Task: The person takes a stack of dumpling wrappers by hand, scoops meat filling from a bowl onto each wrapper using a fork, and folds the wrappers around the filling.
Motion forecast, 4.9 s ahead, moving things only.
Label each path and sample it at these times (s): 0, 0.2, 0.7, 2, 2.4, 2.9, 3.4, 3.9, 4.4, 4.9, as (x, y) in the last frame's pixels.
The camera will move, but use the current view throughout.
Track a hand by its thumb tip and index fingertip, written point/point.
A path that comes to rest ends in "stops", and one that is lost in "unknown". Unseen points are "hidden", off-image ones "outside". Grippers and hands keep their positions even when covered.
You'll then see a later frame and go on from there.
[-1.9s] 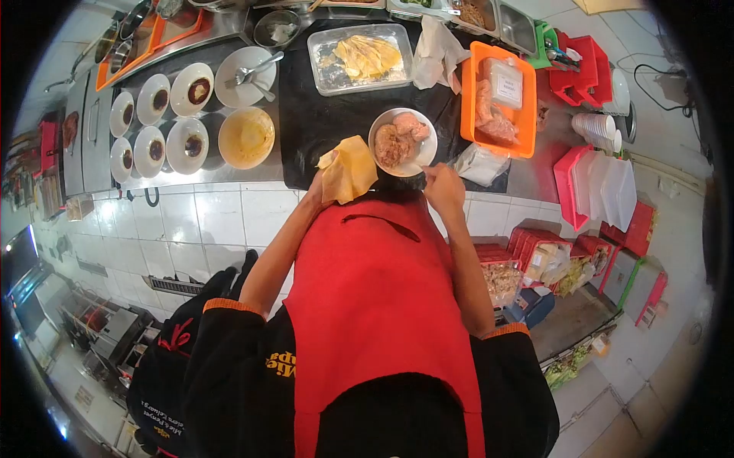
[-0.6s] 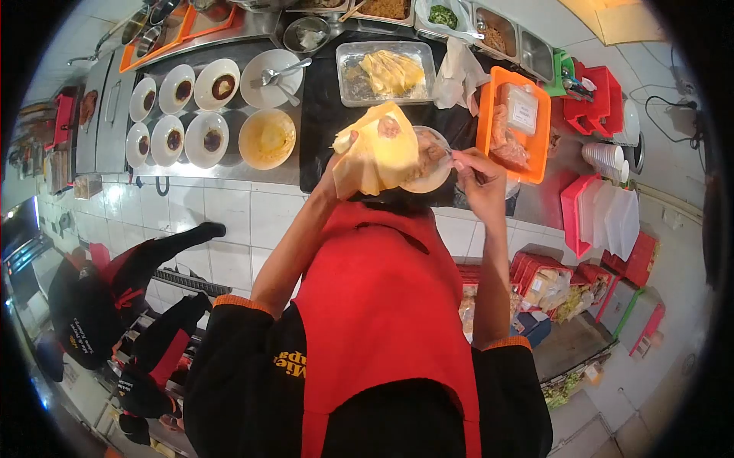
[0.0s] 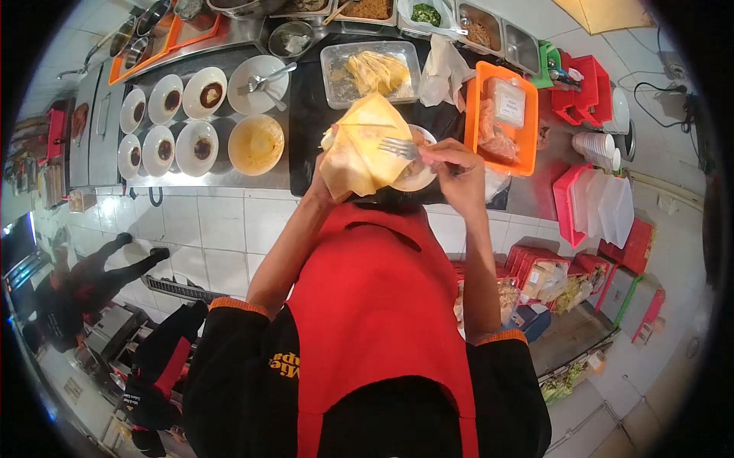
stack of yellow dumpling wrappers: (366, 147) (371, 148) (361, 159) (353, 179) (354, 170) (348, 177) (354, 191) (355, 192) (372, 172) (366, 150)
metal fork: (413, 151) (417, 140) (384, 173) (424, 184) (424, 168) (415, 188) (420, 189) (408, 188) (407, 158) (419, 142)
left hand: (335, 129)/(369, 125) (351, 134)/(370, 130) (342, 143)/(369, 143) (342, 160)/(360, 162) (341, 149)/(358, 150) (338, 157)/(353, 160) (346, 169)/(362, 171) (349, 172)/(369, 176) (349, 149)/(377, 149) (350, 137)/(367, 129)
right hand: (435, 161)/(423, 149) (434, 163)/(433, 154) (392, 190)/(386, 174) (440, 188)/(430, 183) (440, 178)/(430, 171) (428, 192)/(420, 187) (429, 193)/(423, 190) (417, 193)/(410, 189) (423, 170)/(413, 159) (442, 156)/(427, 142)

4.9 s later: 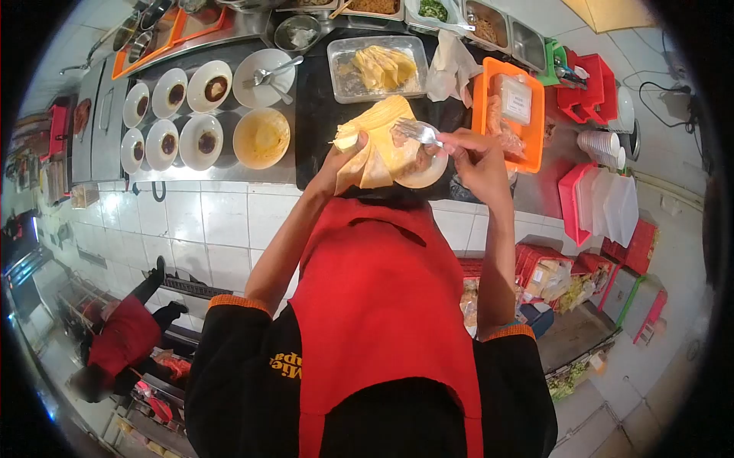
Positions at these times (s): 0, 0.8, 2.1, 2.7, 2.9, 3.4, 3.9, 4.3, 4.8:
stack of yellow dumpling wrappers: (375, 143) (384, 142) (358, 180) (357, 177) (354, 169) (366, 139) (377, 142) (393, 146) (354, 169)
metal fork: (429, 135) (426, 129) (421, 176) (431, 179) (425, 155) (441, 134) (426, 144) (426, 144) (436, 175)
left hand: (358, 129)/(375, 122) (370, 132)/(382, 125) (342, 160)/(364, 160) (340, 157)/(362, 157) (337, 148)/(359, 148) (335, 121)/(368, 117) (339, 118)/(380, 115) (375, 129)/(391, 126) (334, 147)/(361, 150)
right hand: (451, 149)/(437, 135) (431, 153)/(432, 140) (437, 181)/(427, 175) (451, 183)/(440, 176) (444, 168)/(430, 158) (453, 143)/(443, 136) (447, 150)/(434, 142) (418, 153)/(426, 142) (446, 184)/(438, 175)

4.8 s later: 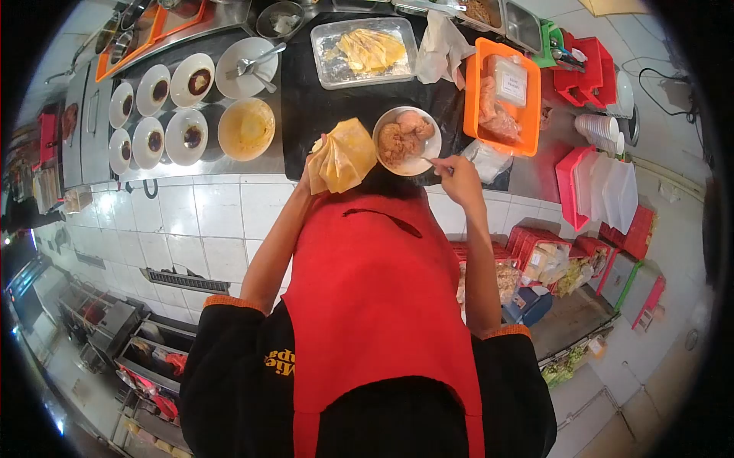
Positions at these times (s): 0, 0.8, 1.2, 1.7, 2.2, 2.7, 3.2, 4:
stack of yellow dumpling wrappers: (342, 156) (342, 156) (343, 156) (343, 155) (362, 143) (368, 137) (374, 138) (346, 169)
metal fork: (428, 160) (407, 172) (408, 165) (421, 163) (405, 128) (418, 126) (418, 122) (416, 165)
right hand: (439, 169)/(430, 160) (421, 172)/(411, 166) (421, 171)/(412, 164) (441, 168)/(430, 162) (425, 136)/(413, 126) (441, 139)/(425, 128) (419, 146)/(422, 132) (429, 173)/(422, 167)

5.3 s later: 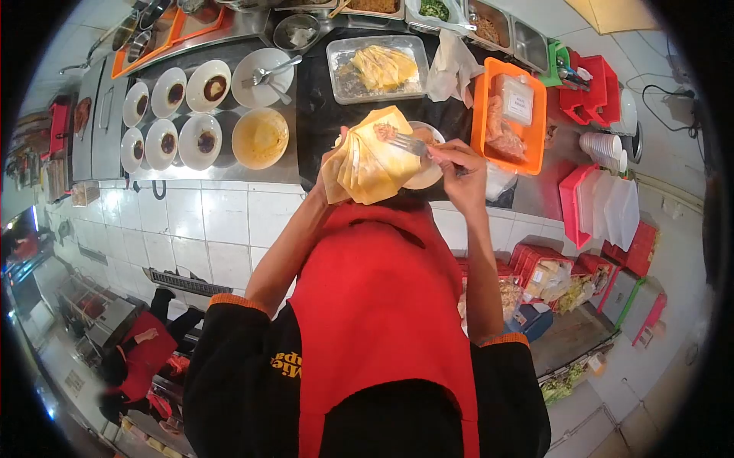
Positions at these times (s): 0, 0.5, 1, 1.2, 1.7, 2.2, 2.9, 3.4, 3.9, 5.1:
stack of yellow dumpling wrappers: (370, 157) (373, 152) (372, 146) (391, 159) (345, 172) (354, 175) (356, 170) (362, 153) (368, 156) (348, 175)
metal fork: (417, 147) (426, 144) (434, 144) (421, 154) (437, 179) (416, 182) (413, 169) (435, 150) (419, 161) (424, 173)
left hand: (340, 128)/(379, 130) (350, 129)/(381, 132) (345, 122)/(379, 124) (372, 135)/(397, 139) (325, 149)/(354, 149) (339, 151)/(364, 156) (335, 143)/(366, 148) (332, 128)/(370, 127) (338, 132)/(377, 133) (328, 150)/(356, 154)
right hand: (439, 156)/(431, 147) (446, 156)/(432, 145) (442, 162)/(439, 150) (415, 168)/(424, 158) (439, 183)/(431, 176) (432, 187)/(422, 180) (424, 182)/(416, 171) (446, 167)/(437, 155) (436, 168)/(421, 156) (435, 180)/(430, 172)

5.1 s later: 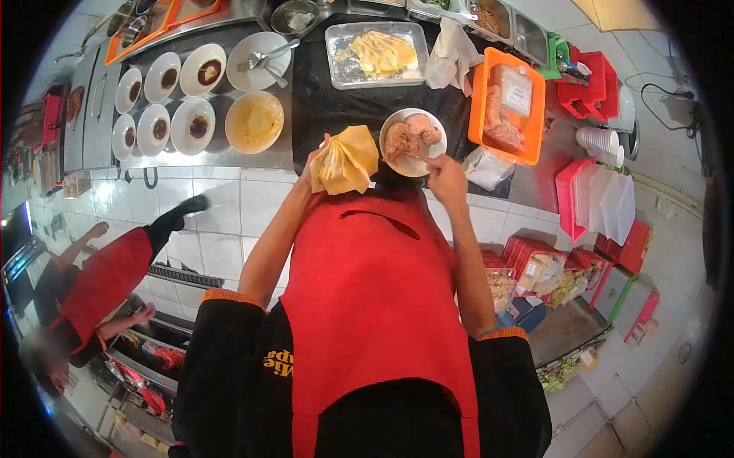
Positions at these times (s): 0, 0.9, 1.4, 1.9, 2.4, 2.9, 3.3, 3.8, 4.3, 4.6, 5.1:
stack of yellow dumpling wrappers: (344, 160) (351, 157) (370, 147) (383, 131) (384, 132) (384, 128) (394, 135) (376, 132) (373, 124) (339, 144) (347, 165)
metal fork: (422, 159) (412, 159) (425, 135) (440, 126) (448, 136) (450, 137) (452, 122) (407, 124) (362, 168) (436, 147) (432, 168)
left hand: (325, 134)/(353, 138) (331, 130)/(361, 136) (343, 113)/(380, 119) (352, 100)/(390, 106) (347, 103)/(391, 109) (333, 93)/(391, 92) (354, 101)/(399, 109) (343, 99)/(387, 106) (336, 97)/(380, 100) (311, 114)/(357, 113) (329, 139)/(357, 145)
right hand: (433, 167)/(428, 159) (419, 165)/(415, 159) (440, 146)/(432, 134) (439, 144)/(444, 132) (467, 166)/(460, 146) (464, 147)/(453, 133) (431, 142)/(445, 126) (414, 138)/(418, 119) (390, 165)/(387, 142) (451, 169)/(441, 156) (445, 176)/(440, 170)

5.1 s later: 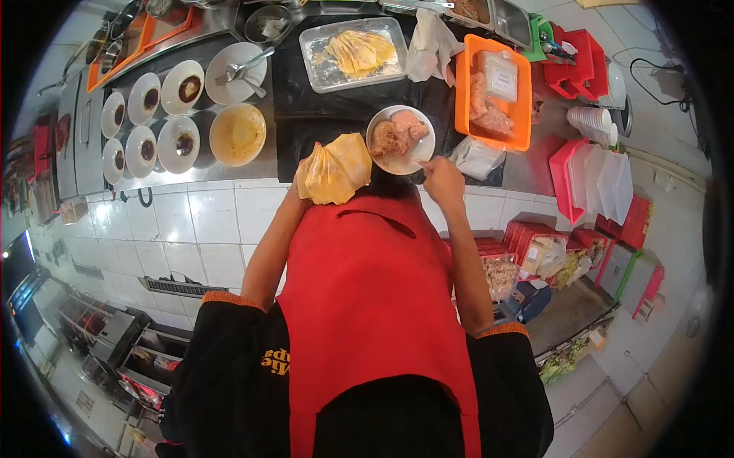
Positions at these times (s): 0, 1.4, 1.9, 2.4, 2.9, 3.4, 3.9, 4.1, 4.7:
stack of yellow dumpling wrappers: (334, 168) (361, 135) (363, 130) (379, 144) (327, 135) (326, 144) (323, 144) (323, 144) (362, 148)
metal fork: (420, 164) (423, 132) (436, 127) (427, 134) (436, 157) (406, 167) (406, 162) (406, 164) (415, 135)
left hand: (313, 144)/(342, 147) (332, 107)/(370, 112) (321, 101)/(369, 101) (357, 114)/(391, 126) (293, 106)/(347, 100) (292, 119)/(336, 114) (293, 120)/(333, 117) (292, 121)/(331, 117) (336, 111)/(371, 117)
right hand: (433, 171)/(428, 165) (440, 148)/(428, 133) (448, 146)/(444, 131) (407, 156)/(419, 143) (437, 165)/(432, 153) (421, 167)/(414, 162) (415, 167)/(410, 162) (413, 167)/(407, 161) (430, 150)/(420, 136)

